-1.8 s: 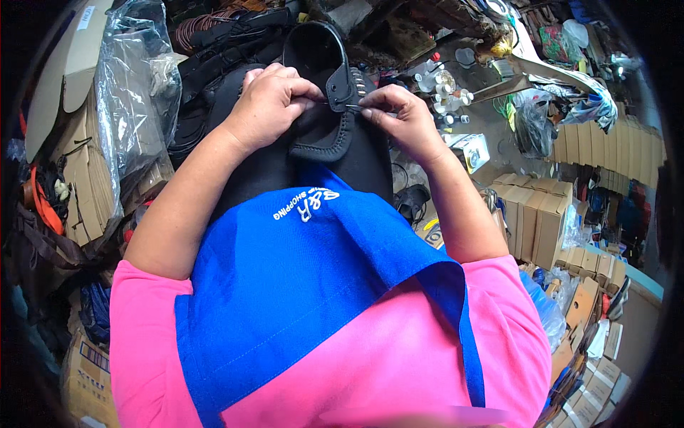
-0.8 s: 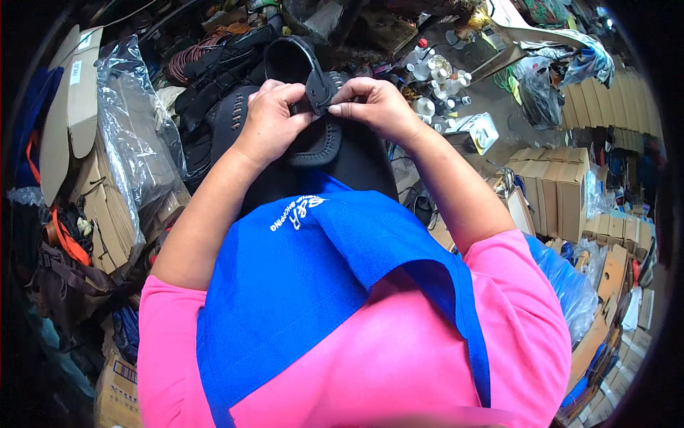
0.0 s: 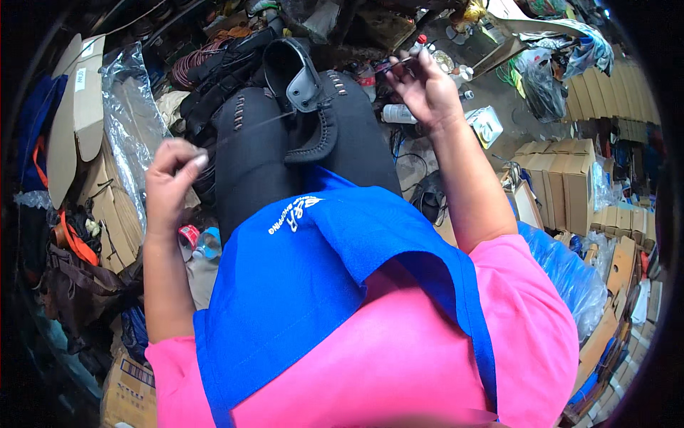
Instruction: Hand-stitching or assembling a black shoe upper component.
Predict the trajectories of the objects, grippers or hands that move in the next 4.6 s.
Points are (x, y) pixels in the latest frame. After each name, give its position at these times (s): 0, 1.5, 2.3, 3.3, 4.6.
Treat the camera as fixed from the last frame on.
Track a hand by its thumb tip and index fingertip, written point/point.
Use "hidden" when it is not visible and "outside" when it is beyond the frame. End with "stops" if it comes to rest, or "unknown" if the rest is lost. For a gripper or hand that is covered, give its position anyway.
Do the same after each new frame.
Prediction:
black leather shoe upper: (300, 100) (318, 96) (265, 93) (230, 145) (232, 147)
sewing needle with black thread: (393, 64) (419, 94) (281, 64) (252, 44) (218, 112)
left hand: (201, 160)/(199, 160) (280, 61)/(311, 57) (241, 73)/(239, 44) (204, 116)/(208, 116) (204, 123)/(205, 121)
right hand: (425, 49)/(413, 51) (419, 96)/(414, 93) (298, 81)/(296, 76) (257, 43)/(260, 44) (230, 116)/(228, 112)

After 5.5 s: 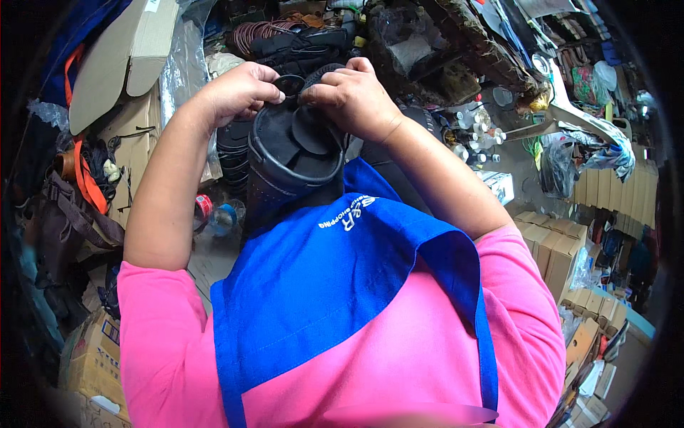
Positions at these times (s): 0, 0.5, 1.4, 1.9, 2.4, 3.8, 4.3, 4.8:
black leather shoe upper: (299, 137) (299, 136) (314, 140) (324, 137) (319, 138) (335, 121) (332, 118) (330, 117)
left hand: (281, 96)/(287, 92) (283, 96)/(289, 91) (301, 112)/(298, 97) (316, 125)/(318, 106) (301, 115)/(299, 95) (307, 135)/(319, 101) (306, 129)/(314, 97) (304, 128)/(312, 96)
right hand: (320, 105)/(305, 104) (322, 96)/(313, 100) (327, 107)/(330, 99) (333, 110)/(337, 108) (331, 112)/(327, 102) (346, 110)/(337, 96) (344, 109)/(336, 95) (346, 108)/(333, 92)

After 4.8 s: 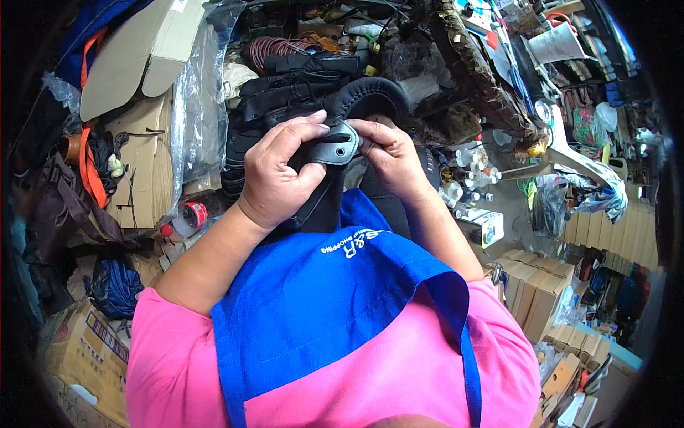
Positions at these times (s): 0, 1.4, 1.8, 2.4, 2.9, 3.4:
black leather shoe upper: (337, 150) (331, 149) (335, 153) (310, 152) (292, 148) (291, 151)
sewing needle with black thread: hidden (325, 107) (326, 106) (343, 138) hidden hidden
left hand: (310, 158)/(323, 128) (309, 142)/(320, 116) (315, 148)/(329, 121) (307, 145)/(334, 136) (309, 138)/(299, 94) (313, 145)/(296, 140)
right hand: (352, 142)/(341, 125) (348, 133)/(349, 122) (352, 132)/(352, 118) (352, 153)/(349, 143) (341, 159)/(333, 155) (337, 162)/(337, 157)

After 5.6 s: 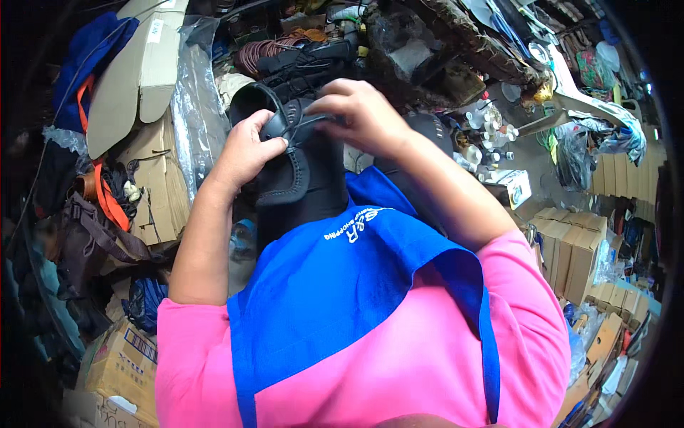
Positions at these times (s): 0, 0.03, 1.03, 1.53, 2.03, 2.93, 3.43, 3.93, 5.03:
black leather shoe upper: (278, 144) (275, 145) (271, 134) (264, 123) (246, 112) (275, 128) (272, 130) (278, 132) (286, 132)
sewing needle with black thread: (310, 120) (304, 123) (301, 106) (291, 125) (339, 198) (413, 66) (301, 130) (316, 131) (327, 122)
left hand: (280, 143)/(278, 129) (281, 143)/(279, 128) (282, 94)/(271, 110) (265, 79)/(254, 99) (251, 105)/(251, 110) (283, 136)/(271, 122) (277, 141)/(267, 129) (276, 136)/(299, 121) (295, 123)/(297, 103)
right hand: (331, 123)/(322, 108) (313, 130)/(304, 117) (306, 115)/(295, 100) (295, 96)/(300, 126) (332, 152)/(322, 141) (416, 62)/(417, 46) (324, 135)/(308, 124) (326, 135)/(318, 129) (339, 123)/(339, 119)

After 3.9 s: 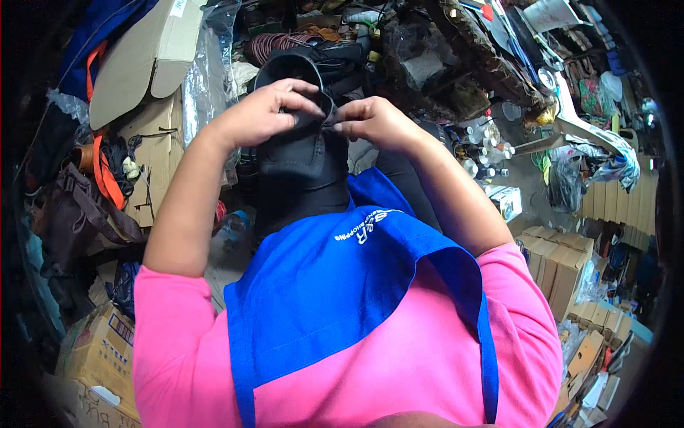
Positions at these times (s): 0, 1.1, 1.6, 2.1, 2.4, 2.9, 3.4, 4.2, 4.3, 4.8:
sewing needle with black thread: (329, 127) (341, 120) (308, 131) (271, 145) (244, 121) (208, 111) (304, 119) (303, 124) (302, 123) hidden
left hand: (292, 126)/(317, 115) (312, 117)/(317, 97) (303, 138)/(299, 120) (252, 150)/(253, 144) (225, 120)/(228, 120) (187, 83)/(189, 78) (284, 125)/(291, 118) (285, 129)/(296, 121) (286, 128)/(295, 119) (281, 133)/(289, 125)
right hand: (339, 132)/(332, 126) (353, 123)/(353, 119) (320, 124)/(323, 124) (310, 143)/(302, 101) (301, 148)/(288, 102) (306, 146)/(289, 103) (337, 119)/(332, 96) (336, 120)/(330, 96) (332, 121)/(333, 94) (310, 139)/(312, 117)

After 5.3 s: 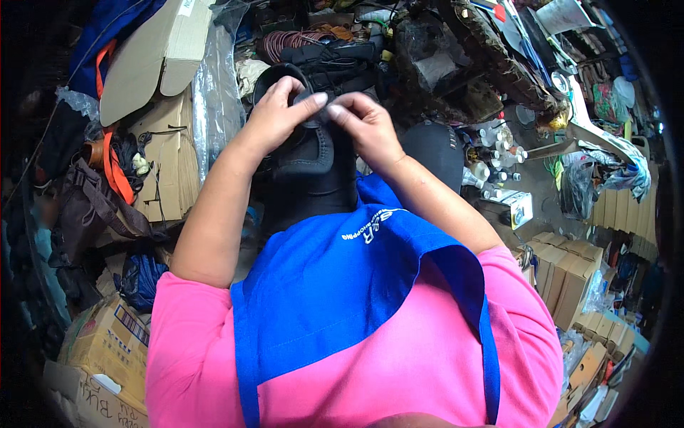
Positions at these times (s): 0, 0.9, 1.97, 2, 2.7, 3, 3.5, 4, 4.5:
black leather shoe upper: (297, 126) (299, 125) (304, 125) (304, 125) (313, 126) (313, 124) (309, 123) (306, 124) (297, 129)
sewing needle with black thread: hidden (359, 107) (336, 132) (337, 132) (353, 128) (352, 127) (330, 134) (302, 143) hidden
left hand: (317, 97)/(303, 101) (321, 127)/(315, 122) (316, 137)/(317, 118) (318, 135)/(317, 115) (328, 130)/(335, 119) (328, 128)/(334, 120) (316, 114)/(321, 96) (290, 151)/(288, 146) (235, 84)/(243, 97)
right hand: (330, 112)/(329, 109) (368, 119)/(363, 106) (343, 135)/(339, 125) (343, 135)/(340, 125) (353, 129)/(346, 126) (358, 130)/(355, 124) (340, 131)/(342, 121) (325, 147)/(313, 105) (313, 146)/(298, 103)

